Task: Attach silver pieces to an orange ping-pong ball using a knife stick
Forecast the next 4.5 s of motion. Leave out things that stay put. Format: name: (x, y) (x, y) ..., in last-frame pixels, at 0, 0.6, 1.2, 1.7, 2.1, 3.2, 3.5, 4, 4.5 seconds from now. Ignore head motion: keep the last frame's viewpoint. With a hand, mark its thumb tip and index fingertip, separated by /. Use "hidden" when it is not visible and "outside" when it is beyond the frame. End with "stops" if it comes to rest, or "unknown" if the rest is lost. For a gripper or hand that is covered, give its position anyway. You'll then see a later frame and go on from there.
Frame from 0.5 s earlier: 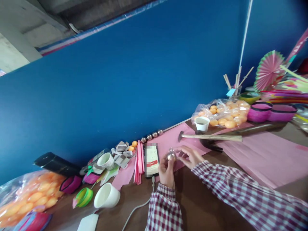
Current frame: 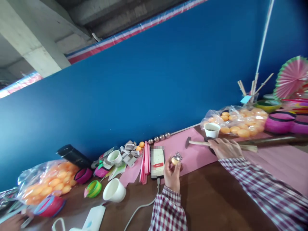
small hammer with light wooden handle: (220, 145) (208, 156) (208, 156) (211, 154) (209, 155) (208, 155) (215, 148) (221, 145) (221, 146)
left hand: (179, 162)/(173, 156) (173, 160)/(170, 155) (174, 161)/(170, 154) (171, 160)/(169, 154) (173, 160)/(173, 157) (170, 160)/(172, 159) (172, 161)/(173, 160) (174, 161)/(174, 159) (171, 160)/(173, 160)
right hand: (213, 144)/(211, 141) (206, 156)/(202, 151) (205, 157)/(201, 153) (207, 155)/(204, 150) (206, 155)/(202, 151) (204, 156)/(201, 151) (209, 149)/(206, 144) (212, 143)/(213, 142) (193, 158)/(190, 156)

